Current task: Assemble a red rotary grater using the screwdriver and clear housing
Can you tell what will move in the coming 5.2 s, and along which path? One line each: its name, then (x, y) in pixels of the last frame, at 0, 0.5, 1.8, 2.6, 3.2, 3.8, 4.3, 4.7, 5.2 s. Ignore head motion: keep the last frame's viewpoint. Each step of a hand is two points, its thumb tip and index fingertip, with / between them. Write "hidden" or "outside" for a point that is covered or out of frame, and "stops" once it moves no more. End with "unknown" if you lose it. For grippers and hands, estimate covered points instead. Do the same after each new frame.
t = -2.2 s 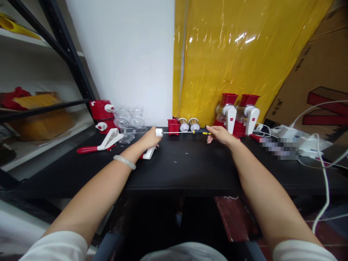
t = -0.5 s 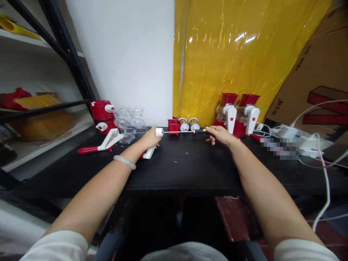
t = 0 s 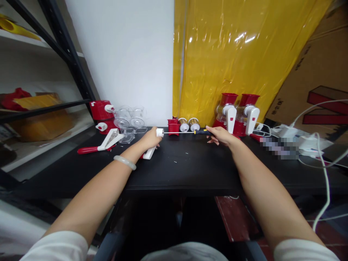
white crank with red grip: (150, 151) (150, 151) (144, 152) stops
clear grater housing: (137, 120) (137, 120) (137, 120) (138, 115) (137, 119) (164, 118) (172, 132) stops
left hand: (161, 139)/(160, 133) (162, 138)/(160, 132) (157, 138)/(150, 136) (145, 118)/(136, 108) (142, 115)/(141, 114) (159, 112)/(161, 111) (162, 128)/(164, 129) (164, 130)/(166, 129) (132, 131)/(132, 128)
right hand: (205, 126)/(209, 137) (205, 125)/(208, 135) (207, 126)/(208, 134) (203, 140)/(207, 136) stops

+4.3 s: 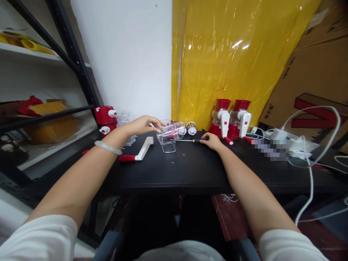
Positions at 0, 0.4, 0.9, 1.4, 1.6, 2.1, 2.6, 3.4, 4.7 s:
small clear plastic plate: (130, 137) (130, 137) (130, 137) (133, 133) (141, 125) (160, 106) (162, 114) (165, 122) (160, 129)
left hand: (161, 132)/(162, 132) (163, 134)/(164, 133) (133, 135)/(133, 132) (136, 135)/(134, 134) (140, 128)/(139, 126) (155, 108)/(154, 109) (161, 118)/(158, 121) (166, 131)/(159, 116) (171, 142)/(164, 121)
right hand: (201, 141)/(202, 140) (201, 141)/(202, 139) (201, 141)/(203, 139) (201, 141)/(203, 139) (201, 141)/(203, 139) (202, 137)/(203, 138) (175, 121)/(175, 109) (171, 127)/(167, 119) (170, 134)/(164, 125)

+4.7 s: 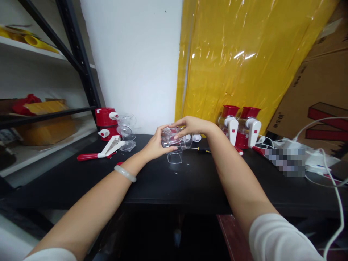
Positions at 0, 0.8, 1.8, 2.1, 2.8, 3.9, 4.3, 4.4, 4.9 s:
small clear plastic plate: (170, 136) (169, 137) (170, 136) (170, 137) (171, 137) (176, 133) stops
right hand: (175, 140)/(169, 130) (174, 150)/(161, 129) (179, 141)/(175, 134) (179, 140)/(175, 136) (181, 138)/(176, 137) (189, 133)/(182, 131) (189, 134)/(179, 129) (188, 133)/(178, 128) (185, 134)/(177, 126)

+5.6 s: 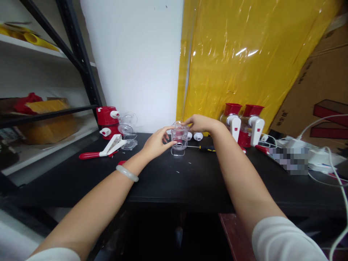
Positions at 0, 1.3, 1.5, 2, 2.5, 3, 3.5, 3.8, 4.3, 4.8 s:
black and yellow screwdriver: (199, 147) (206, 144) (214, 138) (227, 152) (223, 153) (218, 149) (213, 146) (212, 145) (210, 147) (210, 148)
small silver screw: (189, 162) (189, 162) (189, 162) (189, 162) (188, 162) (186, 159) (180, 156) stops
left hand: (176, 143)/(175, 129) (187, 162)/(191, 163) (184, 161)/(188, 161) (184, 163)/(190, 161) (185, 164)/(190, 160) (187, 161)/(184, 161) (179, 157)/(175, 157) (177, 157)/(173, 157) stops
right hand: (190, 132)/(181, 129) (214, 147)/(211, 144) (224, 142)/(222, 139) (240, 154)/(237, 150) (235, 155)/(232, 150) (228, 152)/(226, 148) (222, 149)/(220, 144) (220, 145)/(218, 142) (218, 148)/(216, 145) (219, 148)/(216, 145)

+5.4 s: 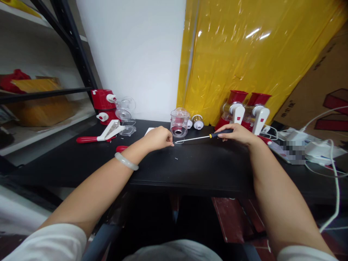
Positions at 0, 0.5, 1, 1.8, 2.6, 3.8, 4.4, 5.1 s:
black and yellow screwdriver: (209, 136) (209, 136) (208, 137) (208, 137) (213, 130) (235, 113) (234, 115) (228, 120)
small clear plastic plate: (179, 117) (179, 117) (179, 117) (179, 117) (179, 117) (179, 118) (181, 118) (181, 126)
small silver screw: (176, 144) (176, 143) (176, 143) (175, 144) (179, 138) (191, 113) (192, 116) (187, 128)
left hand: (173, 145)/(170, 145) (173, 146)/(170, 145) (173, 146)/(170, 145) (173, 148)/(171, 146) (168, 119)/(164, 109) (182, 140)/(172, 113) (181, 137)/(175, 113) (173, 137)/(182, 120)
right hand: (218, 137)/(215, 134) (217, 136)/(215, 134) (217, 137)/(215, 134) (216, 137)/(214, 135) (223, 127)/(225, 125) (256, 103)/(255, 113) (256, 102)/(254, 113) (247, 106)/(250, 114)

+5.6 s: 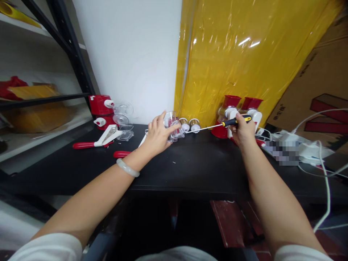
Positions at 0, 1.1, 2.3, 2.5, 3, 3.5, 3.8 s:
black and yellow screwdriver: (221, 125) (216, 126) (215, 128) (214, 129) (212, 129) stops
small clear plastic plate: (179, 131) (179, 132) (177, 134) (177, 135) (176, 138) stops
right hand: (237, 113)/(240, 119) (231, 114)/(233, 119) (242, 113)/(231, 122) (244, 113)/(230, 122) (234, 117)/(230, 120) (235, 116)/(226, 123) (229, 117)/(226, 122)

